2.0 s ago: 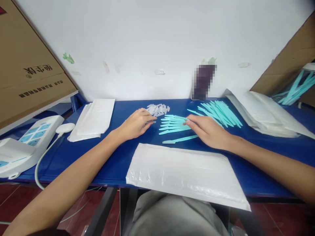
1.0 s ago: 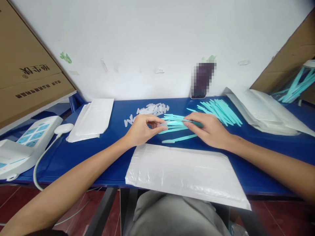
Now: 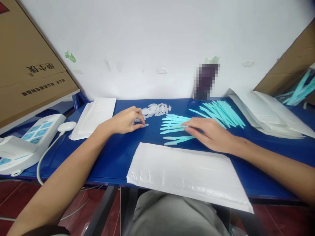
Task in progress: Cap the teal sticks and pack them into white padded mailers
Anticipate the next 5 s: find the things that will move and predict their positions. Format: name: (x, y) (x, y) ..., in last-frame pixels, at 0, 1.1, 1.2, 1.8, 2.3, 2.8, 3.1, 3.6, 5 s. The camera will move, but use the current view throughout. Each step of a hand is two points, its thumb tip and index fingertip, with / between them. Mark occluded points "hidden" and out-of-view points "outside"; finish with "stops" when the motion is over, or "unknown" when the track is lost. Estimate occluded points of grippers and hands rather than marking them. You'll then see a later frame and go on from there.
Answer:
teal stick: hidden (182, 129) (178, 131) (177, 131) (178, 130) (182, 138) (182, 138) (182, 138) hidden
teal stick: hidden hidden hidden hidden hidden hidden hidden (185, 113) (182, 123)
translucent cap: (145, 125) (167, 128) (165, 133) (165, 132) (166, 131) hidden hidden hidden hidden
translucent cap: hidden hidden hidden hidden hidden (153, 121) (153, 121) (153, 121) (156, 127)
left hand: (145, 126)/(145, 126) (173, 129)/(176, 129) (165, 124)/(168, 122) (151, 121)/(150, 116) (147, 120)/(154, 121) (142, 119)/(147, 116) (140, 119)/(141, 119) (143, 121)/(144, 121) (155, 127)/(154, 128)
right hand: (187, 129)/(181, 131) (184, 132)/(183, 131) (184, 133)/(183, 133) (186, 129)/(181, 129) (186, 129)/(184, 130) (192, 133)/(196, 135) (192, 127)/(194, 128) (192, 118)/(186, 115) (189, 122)/(185, 121)

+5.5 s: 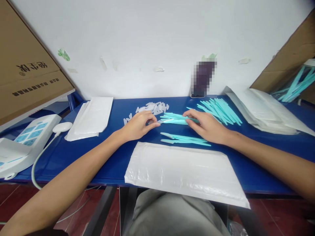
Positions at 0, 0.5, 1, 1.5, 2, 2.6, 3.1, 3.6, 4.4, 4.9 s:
left hand: (160, 124)/(154, 126) (159, 120)/(156, 119) (161, 123)/(162, 124) (155, 114)/(161, 109) (161, 119)/(168, 118) outside/(160, 213) unknown
right hand: (187, 121)/(183, 118) (187, 119)/(184, 118) (185, 121)/(183, 120) (186, 120)/(182, 119) (186, 122)/(179, 120) (185, 127)/(180, 127) (183, 129)/(181, 132) (186, 124)/(181, 124) (187, 125)/(180, 123) (188, 122)/(183, 121)

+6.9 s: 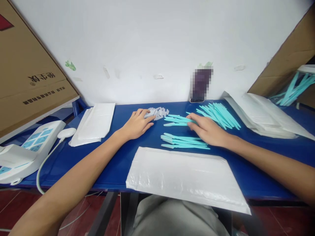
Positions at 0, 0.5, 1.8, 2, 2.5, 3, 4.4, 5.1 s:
teal stick: (181, 125) (180, 129) (181, 133) (181, 133) hidden hidden hidden hidden
teal stick: hidden hidden (180, 121) (180, 121) (178, 123) (179, 128) hidden hidden
translucent cap: (168, 125) (168, 131) hidden hidden hidden hidden hidden hidden
translucent cap: hidden hidden (161, 117) (162, 119) (167, 123) hidden hidden hidden
translucent cap: hidden hidden hidden hidden hidden hidden (159, 123) (171, 126)
left hand: (152, 123)/(155, 117) (158, 125)/(153, 127) (159, 117)/(157, 116) (160, 119)/(159, 117) (166, 125)/(165, 119) (153, 126)/(161, 120) (158, 125)/(157, 126) (168, 127)/(172, 127)
right hand: (188, 122)/(187, 125) (187, 125)/(186, 126) (186, 123)/(187, 127) (187, 123)/(188, 127) (186, 125)/(187, 128) (186, 126)/(186, 130) (186, 126)/(186, 130) (184, 128)/(183, 133)

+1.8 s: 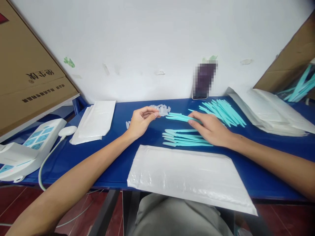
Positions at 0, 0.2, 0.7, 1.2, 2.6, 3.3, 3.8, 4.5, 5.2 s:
teal stick: (182, 119) (182, 118) (180, 120) (181, 126) hidden hidden hidden hidden hidden
teal stick: hidden hidden hidden hidden (182, 121) (181, 124) (184, 128) hidden hidden
translucent cap: (162, 114) (163, 116) (168, 120) hidden hidden hidden hidden hidden hidden
translucent cap: hidden hidden hidden hidden (161, 120) (172, 124) hidden hidden hidden
left hand: (160, 114)/(158, 113) (162, 116)/(160, 115) (168, 122)/(167, 116) (154, 124)/(162, 118) (159, 122)/(158, 124) (170, 125)/(174, 125) (169, 128)/(170, 129) (165, 111)/(168, 106) (170, 113)/(170, 114)
right hand: (189, 121)/(190, 125) (189, 120)/(190, 124) (188, 123)/(189, 126) (188, 123)/(188, 127) (188, 124)/(188, 128) (187, 126)/(185, 131) (191, 123)/(184, 117) (195, 121)/(186, 120) (197, 114)/(192, 113)

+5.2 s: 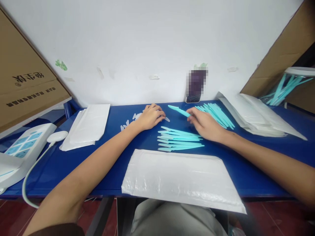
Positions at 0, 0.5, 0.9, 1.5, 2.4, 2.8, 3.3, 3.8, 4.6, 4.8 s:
teal stick: (183, 112) (181, 114) (179, 120) (178, 122) (177, 125) (177, 126) (176, 127) (178, 122) (179, 120) (179, 122)
teal stick: hidden hidden (177, 116) (176, 118) (175, 121) (174, 122) (174, 123) (177, 118) (178, 116) (180, 115)
translucent cap: (167, 119) (154, 127) (156, 128) (153, 119) (154, 118) (159, 120) (164, 122) (165, 116) (167, 114) (169, 112)
left hand: (165, 117)/(165, 118) (149, 127)/(150, 129) (150, 128)/(152, 130) (151, 123)/(155, 122) (152, 116)/(155, 119) (157, 121)/(157, 119) (161, 123)/(162, 121) (151, 125)/(149, 125) (153, 124)/(156, 124) (159, 121)/(156, 120)
right hand: (191, 117)/(186, 116) (189, 118)/(184, 117) (186, 120)/(183, 120) (185, 121)/(182, 121) (184, 123)/(181, 124) (184, 123)/(181, 124) (183, 124)/(180, 125) (185, 121)/(181, 121) (186, 120)/(184, 123) (186, 120)/(186, 123)

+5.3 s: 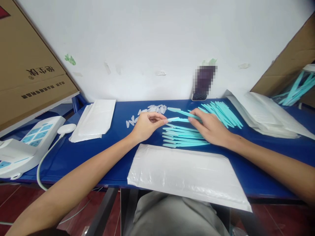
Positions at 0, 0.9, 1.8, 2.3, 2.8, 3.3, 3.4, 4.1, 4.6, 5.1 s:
bundle of teal sticks: (184, 137) (179, 134) (172, 131) (171, 127) (173, 114) (194, 109) (199, 104) (195, 110) stops
left hand: (170, 122)/(167, 121) (173, 146)/(174, 122) (175, 138)/(171, 131) (175, 134)/(175, 118) (161, 106)/(165, 101) (226, 79)/(228, 79) (232, 71)/(237, 71) (208, 88)/(217, 93) (213, 88)/(218, 83) (213, 84)/(210, 83)
right hand: (189, 119)/(190, 121) (182, 145)/(175, 124) (182, 133)/(177, 132) (174, 131)/(170, 125) (180, 122)/(180, 121) (175, 113)/(182, 117) (179, 110)/(186, 118) (178, 115)/(184, 114) (179, 115)/(184, 110) (176, 114)/(183, 114)

